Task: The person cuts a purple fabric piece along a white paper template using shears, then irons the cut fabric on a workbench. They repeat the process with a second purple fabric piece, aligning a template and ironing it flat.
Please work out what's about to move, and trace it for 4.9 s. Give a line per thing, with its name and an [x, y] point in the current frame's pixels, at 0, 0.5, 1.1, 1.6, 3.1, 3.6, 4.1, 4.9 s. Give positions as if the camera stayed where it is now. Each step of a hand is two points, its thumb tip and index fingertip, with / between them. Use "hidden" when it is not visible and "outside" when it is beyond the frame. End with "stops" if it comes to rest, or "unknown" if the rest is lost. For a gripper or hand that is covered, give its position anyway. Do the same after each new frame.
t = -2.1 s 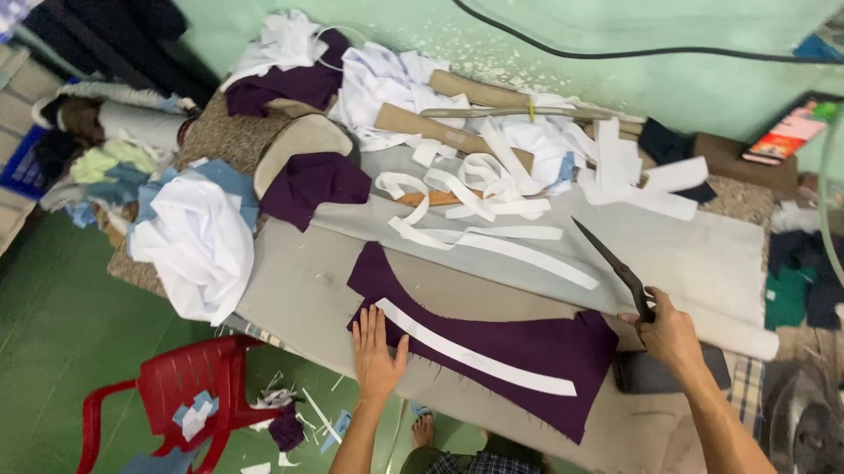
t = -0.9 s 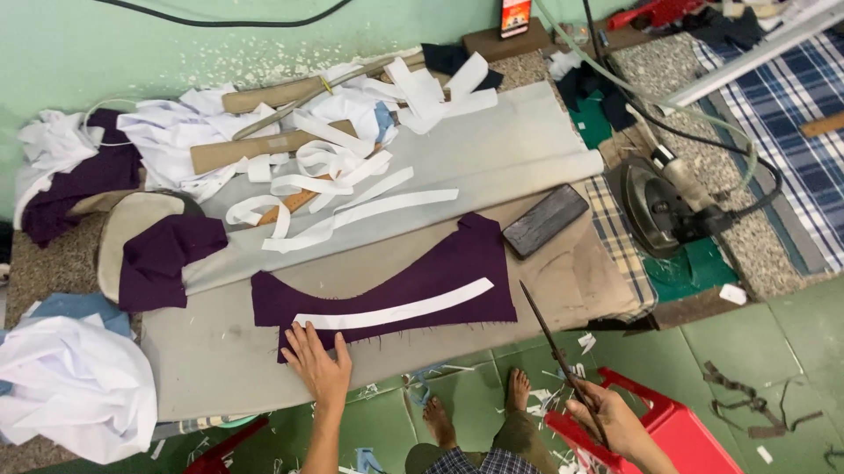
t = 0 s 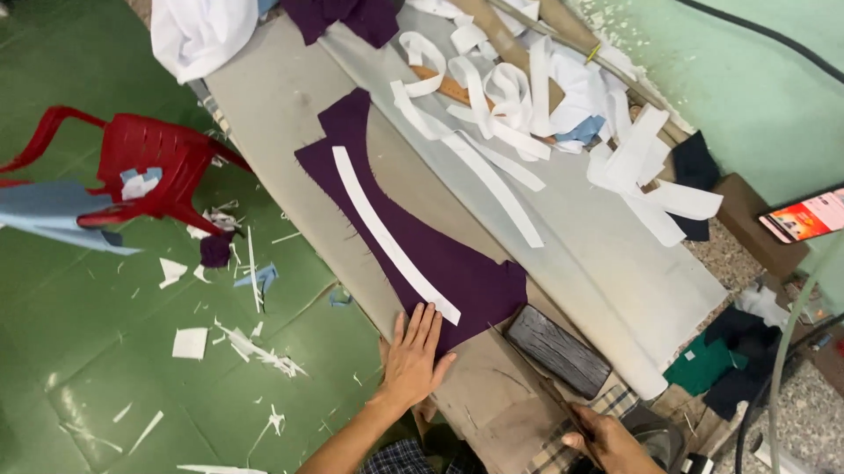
large tailor's shears: [557, 398] [560, 397] [536, 366] [537, 366] [453, 301] [434, 286] [413, 260] [378, 220]
left hand: [454, 352]/[439, 312] [464, 365]/[440, 327] [471, 365]/[445, 325] [471, 364]/[446, 325] [429, 329]/[405, 288] [395, 275]/[370, 240] [394, 275]/[368, 239] [337, 194]/[322, 160]
right hand: [561, 427]/[558, 403] [592, 437]/[585, 420] [568, 396]/[548, 400] [566, 397]/[562, 385] [455, 325]/[462, 327] [433, 306]/[439, 323] [408, 279]/[415, 298] [367, 238]/[379, 262]

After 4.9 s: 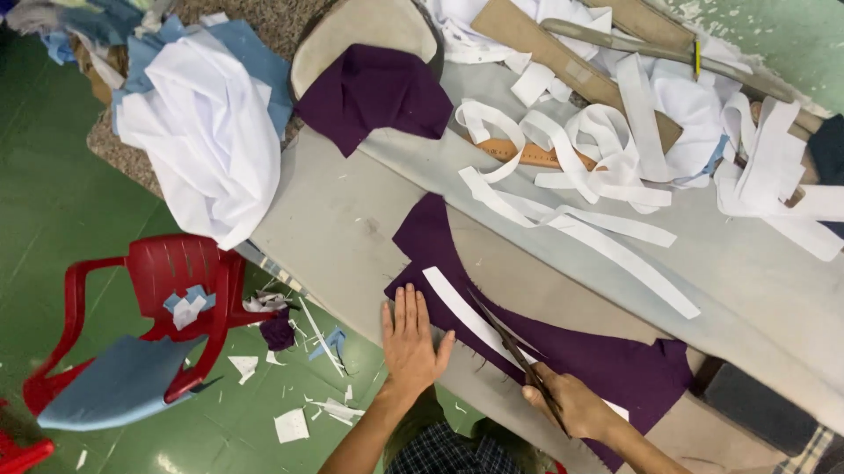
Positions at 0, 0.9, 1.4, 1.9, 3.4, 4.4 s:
large tailor's shears: [514, 350] [481, 321] [549, 407] outside outside [376, 369]
left hand: [453, 330]/[419, 292] [448, 330]/[415, 291] [447, 327]/[411, 287] [501, 366]/[491, 320] [504, 362]/[487, 315] [384, 269]/[405, 232]
right hand: [522, 388]/[533, 398] [472, 342]/[487, 349] [541, 456]/[545, 445] outside outside [336, 400]/[331, 387]

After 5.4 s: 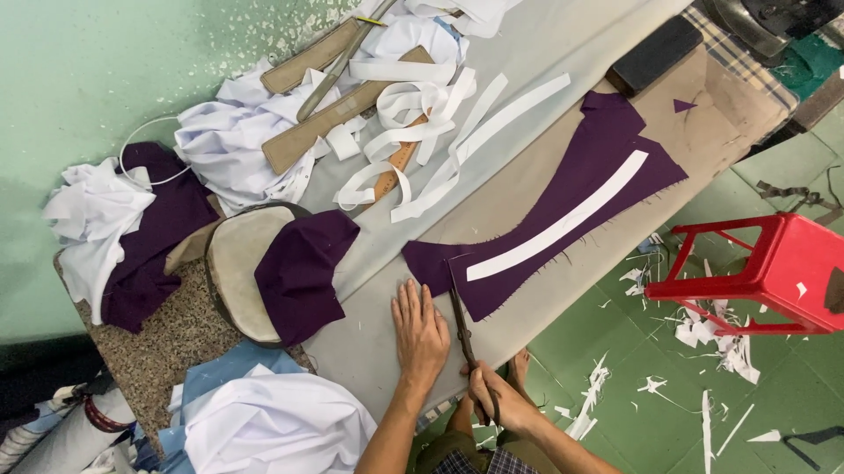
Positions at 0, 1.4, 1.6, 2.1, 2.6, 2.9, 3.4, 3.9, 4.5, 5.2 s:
large tailor's shears: [466, 340] [664, 320] [704, 277] [686, 200] [673, 154] [664, 131] [665, 88] [691, 95] [685, 109] [707, 121]
long purple fabric offcut: hidden hidden hidden [588, 164] [533, 185] [520, 203] [415, 329] [566, 399] stops
left hand: [436, 314]/[425, 285] [461, 312]/[438, 285] [507, 303]/[479, 278] [489, 280]/[463, 260] [472, 213]/[440, 221] [525, 188]/[482, 195] [556, 340]/[545, 348] [652, 221]/[635, 233] [698, 167]/[661, 181] [679, 194]/[648, 236]
right hand: [469, 371]/[457, 381] [682, 350]/[671, 375] [734, 308]/[695, 319] [728, 224]/[699, 249] [706, 169]/[686, 196] [693, 139]/[676, 167] [713, 79]/[701, 106] [735, 79]/[746, 74] [735, 79]/[716, 94] [755, 87]/[716, 95]

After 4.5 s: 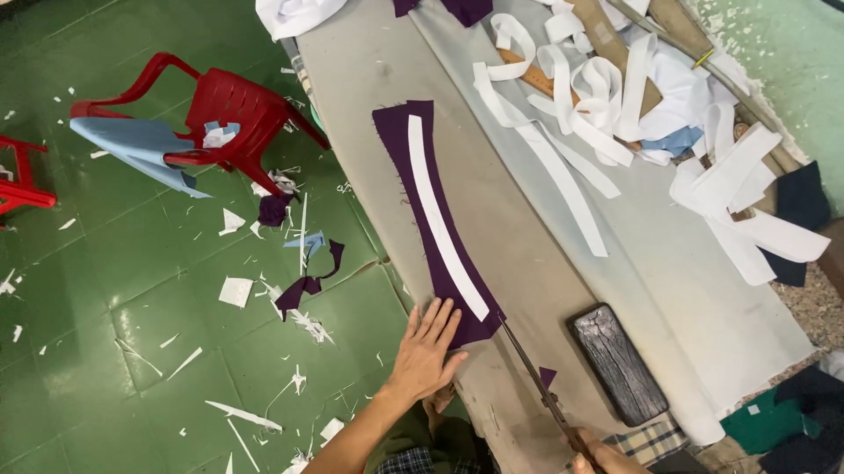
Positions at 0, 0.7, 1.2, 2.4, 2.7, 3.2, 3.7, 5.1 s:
large tailor's shears: [546, 396] [521, 397] [512, 391] [486, 360] [472, 340] [467, 331] [450, 305] [427, 254]
left hand: [467, 351]/[459, 310] [446, 343]/[413, 313] [449, 344]/[416, 310] [452, 346]/[409, 304] [454, 355]/[448, 321] [449, 350]/[447, 321] [447, 352]/[445, 323] [437, 356]/[443, 322]
right hand: [569, 445]/[560, 442] [547, 438]/[554, 424] [532, 431]/[527, 422] [496, 395]/[494, 416] [480, 365]/[470, 379] [476, 358]/[467, 374] [457, 330]/[451, 349] [426, 276]/[423, 297]

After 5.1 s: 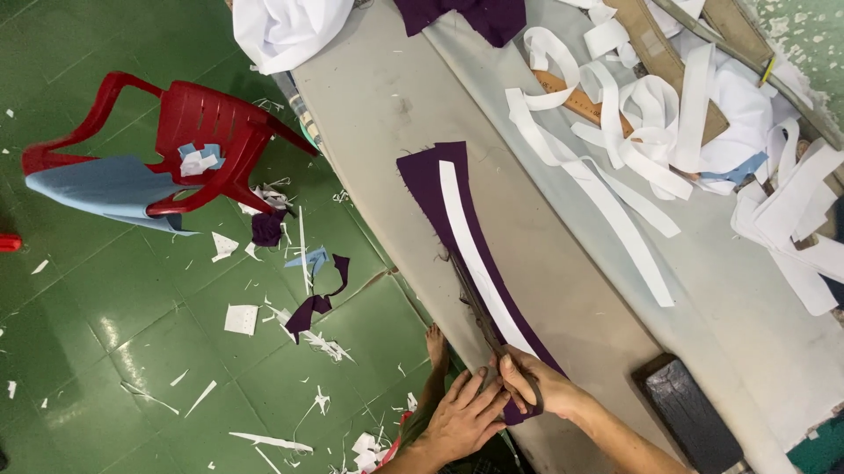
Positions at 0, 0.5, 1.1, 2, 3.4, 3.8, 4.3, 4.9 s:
large tailor's shears: [489, 328] [508, 355] [490, 329] [470, 296] [448, 246] [443, 235] [438, 234] [562, 386]
left hand: [507, 427]/[509, 391] [449, 284]/[442, 273] [447, 260]/[444, 255] [442, 257]/[440, 256] [439, 261]/[438, 258] [438, 261]/[437, 258] [401, 249]/[399, 243] [461, 355]/[471, 314]
right hand: [498, 360]/[490, 374] [537, 399]/[513, 410] [506, 362]/[486, 375] [482, 330]/[468, 346] [454, 273]/[456, 299] [450, 258]/[443, 285] [441, 263]/[439, 288] [549, 438]/[508, 409]

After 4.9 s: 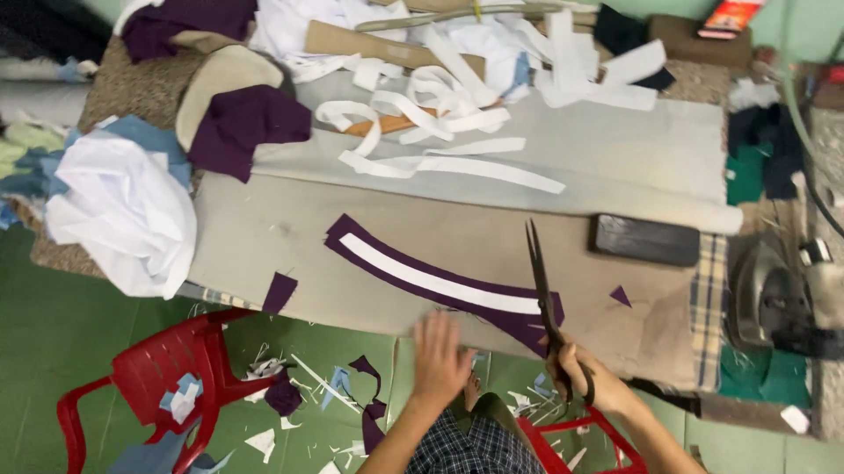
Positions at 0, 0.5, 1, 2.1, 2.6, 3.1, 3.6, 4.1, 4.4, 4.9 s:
large tailor's shears: [546, 305] [553, 411] [510, 412] [453, 400] [382, 377] [354, 361] [315, 339] [368, 390] [459, 430] [578, 440]
purple fabric piece with white strip: [442, 286] [442, 286] [442, 286] [442, 286] [442, 286] [442, 286] [442, 286] [441, 290] [441, 288] [415, 285]
left hand: [476, 349]/[455, 316] [498, 392]/[505, 385] [360, 303]/[349, 260] [361, 303]/[352, 261] [360, 303]/[348, 260] [335, 287]/[330, 255] [322, 279]/[321, 249] [342, 250]/[350, 239] [355, 274]/[360, 243] [516, 313]/[508, 279]
right hand: [565, 348]/[533, 354] [556, 458]/[530, 451] [506, 447]/[485, 443] [442, 434]/[425, 431] [364, 408]/[354, 409] [334, 398]/[322, 405] [296, 366]/[288, 367] [359, 432]/[347, 465] [451, 469]/[424, 457] outside/[542, 463]

